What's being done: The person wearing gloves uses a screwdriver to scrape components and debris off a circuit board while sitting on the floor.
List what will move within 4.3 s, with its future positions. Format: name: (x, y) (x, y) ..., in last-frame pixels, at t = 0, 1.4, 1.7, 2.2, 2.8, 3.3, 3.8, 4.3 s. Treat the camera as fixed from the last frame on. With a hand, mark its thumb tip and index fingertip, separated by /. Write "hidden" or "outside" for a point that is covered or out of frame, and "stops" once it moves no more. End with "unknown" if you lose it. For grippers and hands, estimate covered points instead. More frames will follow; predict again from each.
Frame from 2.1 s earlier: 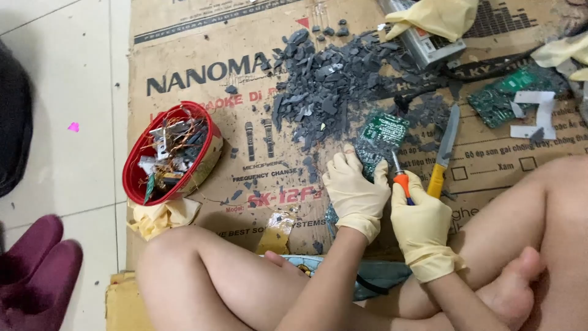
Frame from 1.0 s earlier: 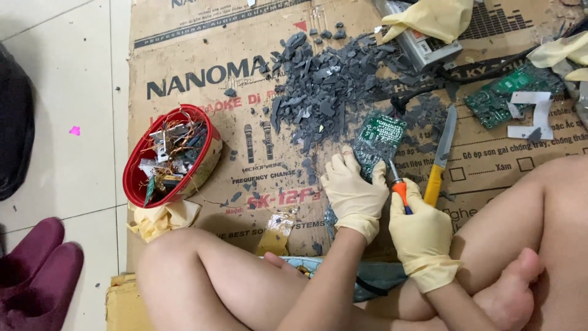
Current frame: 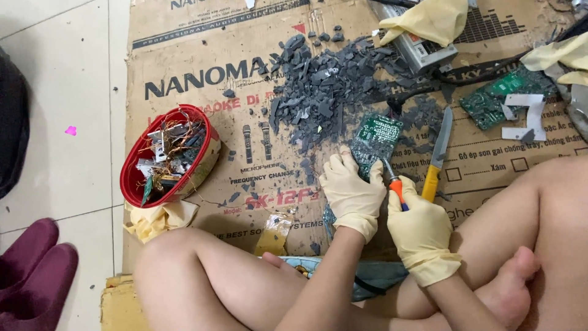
orange and blue screwdriver: (396, 187) (390, 180) (383, 167) (389, 155) (382, 176) (390, 171) (384, 164) (385, 162)
left hand: (384, 163)/(345, 151) (359, 170)/(352, 166) (355, 169)/(352, 164) (356, 170)/(350, 160) (355, 169)/(346, 154) (354, 168)/(347, 156) (358, 167)/(345, 150) (359, 166)/(344, 149)
right hand: (391, 195)/(404, 181) (389, 189)/(396, 171) (380, 174)/(386, 161) (387, 163)/(393, 151) (379, 180)/(384, 171) (388, 181)/(396, 164) (385, 174)/(390, 156) (385, 171)/(391, 154)

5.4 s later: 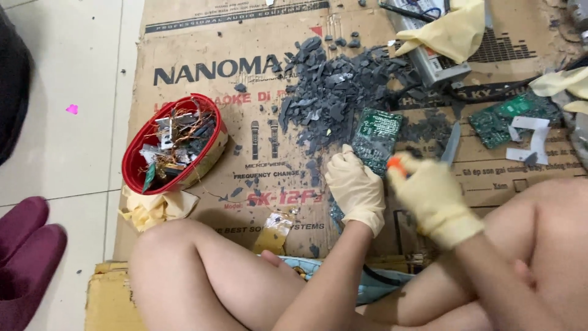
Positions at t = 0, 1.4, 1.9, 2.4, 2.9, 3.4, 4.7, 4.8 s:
long green circuit board: (371, 154) (364, 172) (367, 172) (358, 157) (352, 149) (350, 159) (347, 188) (345, 188)
orange and blue screwdriver: (395, 164) (393, 209) (387, 204) (415, 170) (436, 117) (410, 125) (385, 186) (369, 197)
left hand: (362, 168)/(350, 150) (358, 231)/(346, 234) (369, 227)/(361, 228) (335, 177)/(337, 181) (320, 150)/(320, 157) (323, 163)/(322, 167) (339, 252)/(320, 238) (338, 252)/(320, 237)
right hand: (391, 171)/(395, 159) (405, 227)/(406, 221) (415, 204)/(418, 199) (435, 165)/(443, 160) (419, 146)/(423, 149) (405, 161)/(403, 148) (402, 208)/(404, 208) (387, 216)/(388, 217)

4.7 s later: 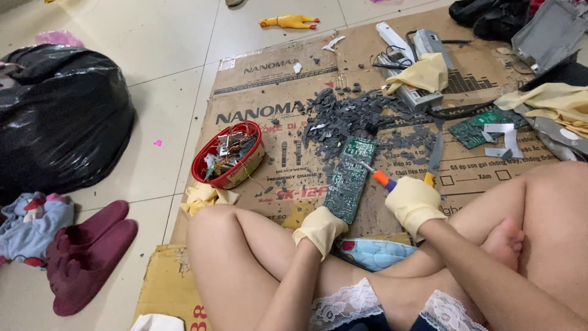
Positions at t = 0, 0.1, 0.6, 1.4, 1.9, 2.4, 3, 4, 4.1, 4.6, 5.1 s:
orange and blue screwdriver: (381, 178) (369, 188) (371, 187) (376, 187) (378, 187) (374, 186) (370, 204) (361, 197) (369, 185) (365, 195) (360, 197)
left hand: (346, 231)/(330, 226) (344, 230)/(330, 224) (336, 221)/(334, 222) (340, 219)/(335, 223) (337, 220)/(332, 224) (326, 218)/(329, 219) (333, 213)/(330, 215) (341, 215)/(332, 216) stops
right hand: (396, 194)/(401, 199) (384, 201)/(387, 207) (389, 201)/(393, 208) (394, 198)/(399, 208) (397, 199)/(404, 205) (386, 203)/(398, 204) (373, 216)/(385, 213) (352, 201)/(377, 203) (357, 188)/(385, 196) (356, 199)/(380, 201) (352, 201)/(377, 205)

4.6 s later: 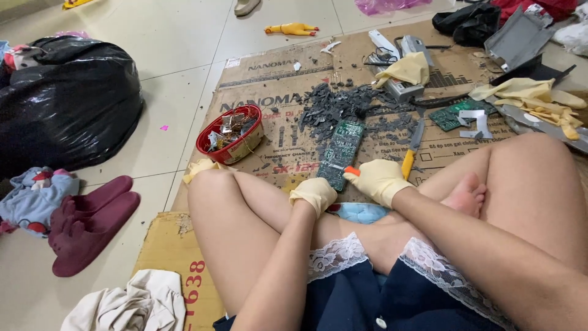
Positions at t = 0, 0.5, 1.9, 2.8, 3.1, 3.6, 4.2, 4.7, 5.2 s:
right hand: (344, 174)/(366, 180) (340, 175)/(363, 183) (365, 181)/(369, 180) (361, 182)/(363, 181) (365, 181)/(367, 179) (366, 183)/(366, 183) (361, 182)/(361, 181) (368, 177)/(372, 176) (357, 186)/(360, 186)

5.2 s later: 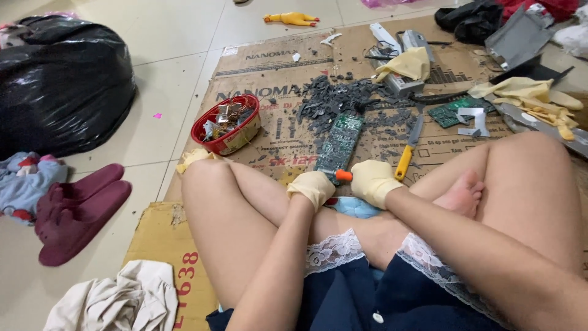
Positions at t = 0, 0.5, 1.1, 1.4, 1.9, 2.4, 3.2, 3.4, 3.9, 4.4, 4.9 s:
orange and blue screwdriver: (344, 176) (348, 173) (348, 174) (352, 175) (354, 176) (351, 185) (353, 180) (354, 180) (377, 155) (364, 163) (358, 171)
left hand: (334, 187)/(318, 182) (330, 185)/(324, 188) (331, 185)/(324, 189) (329, 186)/(324, 189) (331, 186)/(324, 190) (329, 188)/(322, 192) (325, 191)/(317, 191) stops
right hand: (357, 182)/(360, 182) (362, 181)/(364, 180) (361, 181)/(364, 178) (366, 183)/(368, 179) (367, 184)/(369, 179) (367, 192)/(368, 187) (366, 192)/(370, 187) (364, 193)/(370, 186) (382, 171)/(391, 169) (375, 173)/(379, 172) (371, 180)/(376, 178)

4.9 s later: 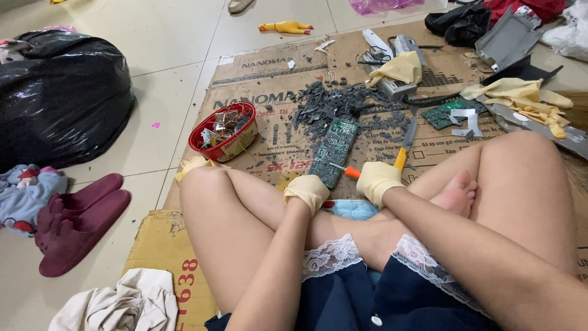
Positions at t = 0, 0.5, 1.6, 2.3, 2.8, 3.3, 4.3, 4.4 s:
orange and blue screwdriver: (353, 173) (347, 179) (343, 181) (352, 174) (346, 179) (347, 175) (344, 177) (347, 173)

